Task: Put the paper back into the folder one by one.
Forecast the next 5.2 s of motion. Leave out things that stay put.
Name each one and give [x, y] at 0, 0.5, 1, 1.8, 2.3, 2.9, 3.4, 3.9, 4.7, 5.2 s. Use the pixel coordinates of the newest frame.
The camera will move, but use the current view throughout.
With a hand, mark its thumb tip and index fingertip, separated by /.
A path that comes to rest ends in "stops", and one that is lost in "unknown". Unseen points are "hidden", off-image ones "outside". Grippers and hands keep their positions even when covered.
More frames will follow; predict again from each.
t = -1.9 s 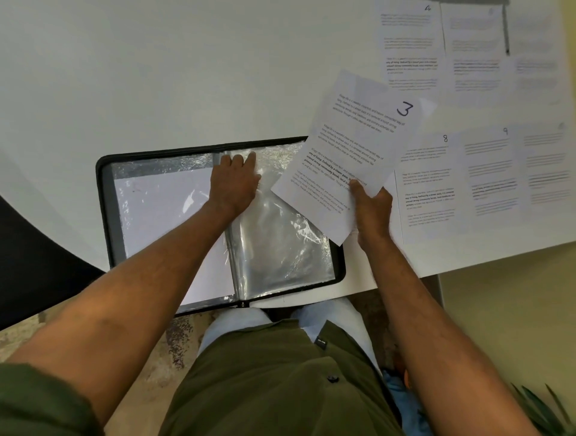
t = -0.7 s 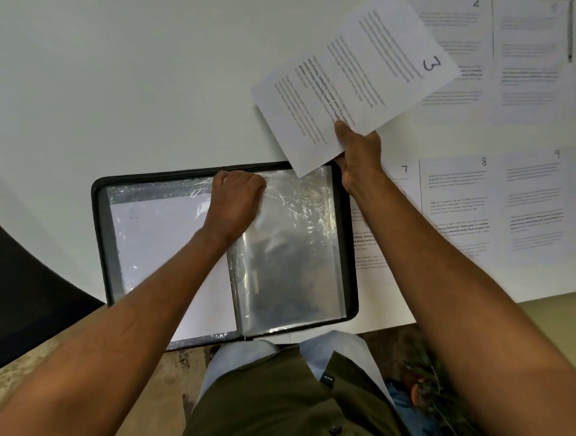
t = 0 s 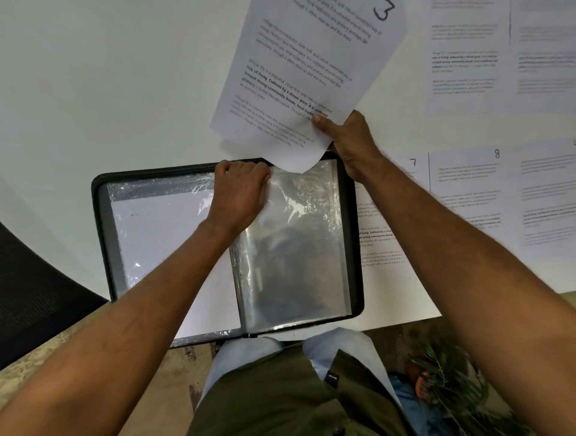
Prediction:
printed sheet numbered 3: [306, 67] [301, 64] [297, 65] [292, 99] [294, 95] [292, 91] [291, 98] [277, 127] [279, 164] [281, 187]
left hand: [261, 176]/[263, 181] [261, 177]/[262, 183] [261, 178]/[264, 180] [257, 168]/[261, 173] [232, 158]/[227, 169] [234, 145]/[236, 150] [236, 149]/[224, 158] [236, 145]/[232, 153] [234, 142]/[227, 151] [234, 142]/[230, 146]
right hand: [313, 120]/[317, 109] [307, 114]/[311, 103] [305, 115]/[308, 105] [309, 141]/[307, 128] [312, 139]/[307, 124] [315, 133]/[309, 119] [316, 125]/[314, 113] [307, 146]/[302, 133] [305, 149]/[301, 140] [304, 140]/[303, 138]

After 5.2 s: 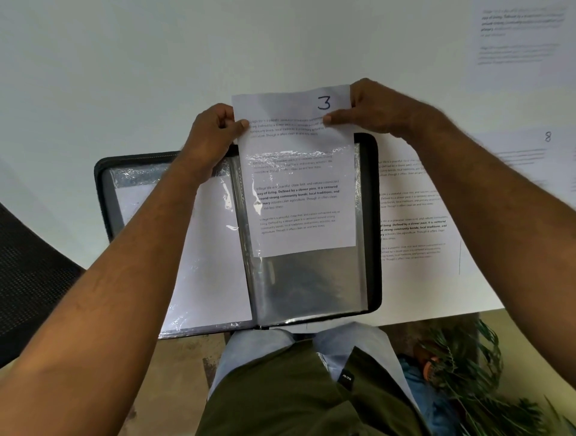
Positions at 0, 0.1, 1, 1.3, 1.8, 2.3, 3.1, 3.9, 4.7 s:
printed sheet numbered 3: [297, 175] [296, 181] [299, 210] [300, 229] [300, 244] [303, 244] [301, 237] [217, 243] [186, 227]
black folder with clear plastic sleeves: [244, 239] [244, 239] [244, 239] [244, 239] [244, 239] [244, 239] [245, 243] [257, 237] [236, 214]
left hand: [245, 123]/[240, 128] [244, 121]/[238, 127] [250, 135]/[255, 137] [261, 146]/[255, 152] [269, 151]/[261, 151] [268, 171]/[257, 150] [267, 271]/[255, 245] [128, 268]/[160, 260] [274, 226]/[258, 197]
right hand: [324, 122]/[323, 119] [324, 129]/[322, 123] [321, 136]/[309, 131] [315, 149]/[304, 152] [312, 169]/[305, 169] [308, 172]/[315, 162] [322, 259]/[320, 255] [191, 303]/[195, 283] [369, 219]/[368, 194]

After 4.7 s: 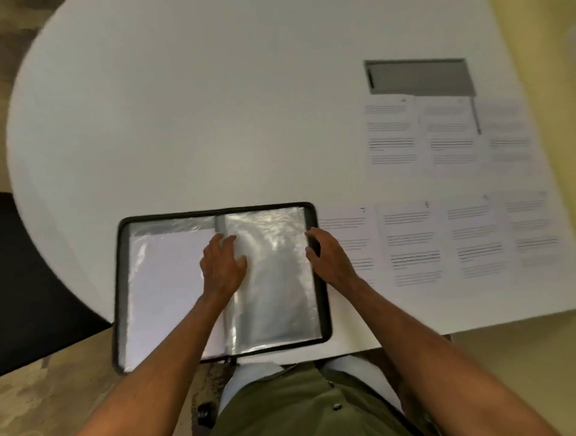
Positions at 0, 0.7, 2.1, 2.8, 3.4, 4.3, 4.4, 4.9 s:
printed sheet numbered 4: [392, 135] [392, 135] [390, 131] [394, 126] [405, 142] [369, 175] [348, 174] [279, 160]
left hand: [244, 260]/[233, 240] [371, 190]/[360, 175] [394, 169]/[375, 141] [400, 158]/[384, 141] [397, 155]/[396, 139] [318, 180]/[333, 181] [304, 190]/[312, 184] [216, 173]/[227, 161]
right hand: [308, 251]/[307, 235] [422, 183]/[424, 171] [419, 131]/[423, 133] [411, 128]/[398, 137] [419, 131]/[399, 152] [394, 150]/[407, 126] [378, 156]/[397, 123] [324, 164]/[323, 150]

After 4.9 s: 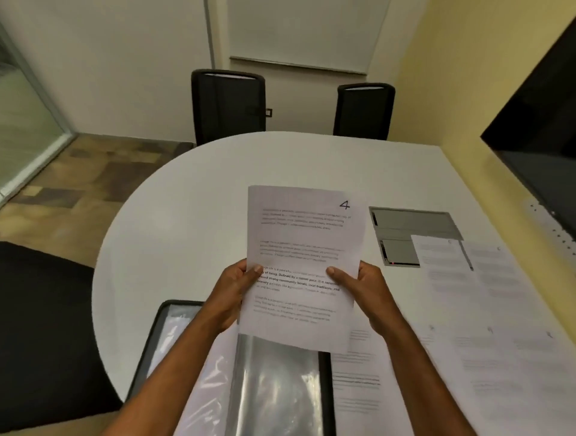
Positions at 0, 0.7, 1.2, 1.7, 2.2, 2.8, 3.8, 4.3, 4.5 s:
printed sheet numbered 4: [301, 265] [346, 298] [342, 331] [356, 283] [327, 277] [305, 261] [290, 271] [289, 274] [284, 279]
left hand: [260, 267]/[267, 261] [264, 328]/[264, 318] [256, 352]/[261, 340] [263, 336]/[269, 332] [275, 315]/[276, 318] [275, 317]/[276, 322] [257, 303]/[258, 311] [246, 298]/[248, 293] [249, 295]/[251, 294]
right hand: [330, 270]/[330, 262] [365, 315]/[374, 307] [358, 340]/[368, 331] [362, 302]/[370, 297] [327, 297]/[331, 296] [310, 288]/[313, 283] [306, 290]/[304, 284] [305, 289]/[304, 284] [302, 293]/[300, 288]

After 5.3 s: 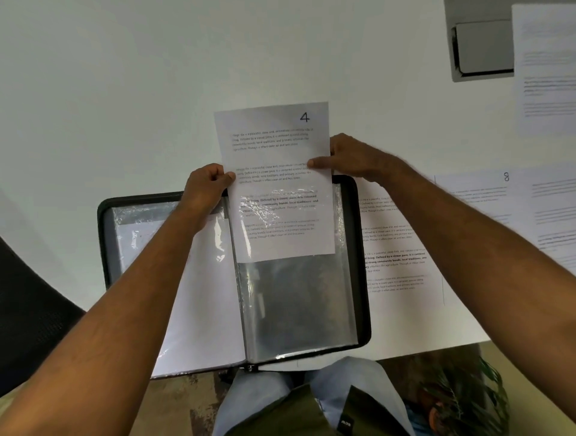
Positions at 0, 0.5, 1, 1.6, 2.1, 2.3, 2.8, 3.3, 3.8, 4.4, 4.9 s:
printed sheet numbered 4: [279, 186] [286, 208] [285, 222] [288, 232] [290, 244] [292, 252] [292, 281] [294, 278] [293, 273] [257, 283] [204, 286]
left hand: [232, 173]/[232, 181] [234, 175]/[228, 185] [233, 178]/[231, 170] [232, 179]/[227, 190] [230, 183]/[236, 175] [236, 186]/[243, 185] [250, 193]/[246, 196] [251, 210]/[243, 193] [256, 290]/[243, 248] [220, 294]/[227, 289] [126, 312]/[157, 310]
right hand: [310, 164]/[306, 158] [302, 156]/[302, 152] [306, 165]/[290, 155] [297, 169]/[282, 158] [295, 176]/[278, 172] [294, 186]/[279, 182] [288, 211]/[284, 211] [297, 204]/[302, 190] [324, 276]/[342, 254] [240, 320]/[239, 316] [159, 364]/[164, 347]

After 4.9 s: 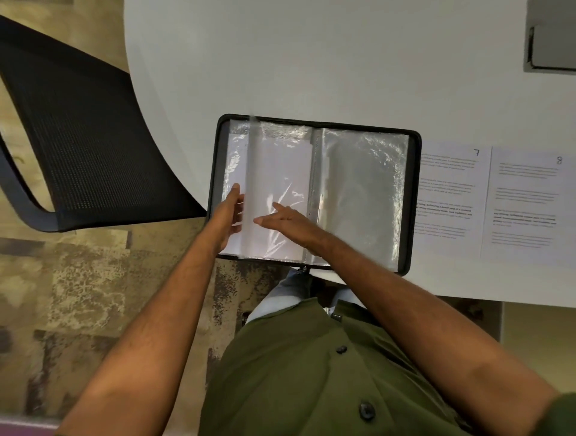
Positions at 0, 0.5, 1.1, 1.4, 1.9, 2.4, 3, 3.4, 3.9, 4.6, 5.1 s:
printed sheet numbered 4: [279, 200] [273, 199] [264, 192] stops
printed sheet numbered 5: outside outside outside outside outside outside outside outside outside [561, 92] [437, 114]
left hand: [237, 185]/[251, 197] [236, 210]/[235, 213] [263, 223]/[256, 198] [331, 210]/[329, 188] [488, 170]/[490, 144] outside outside outside outside [515, 102]/[526, 96] [380, 125]/[393, 119]
right hand: [258, 221]/[256, 219] [262, 241]/[262, 227] [324, 224]/[315, 211] [401, 215]/[398, 197] [557, 184]/[567, 168] outside outside outside outside outside [480, 114]/[480, 109]

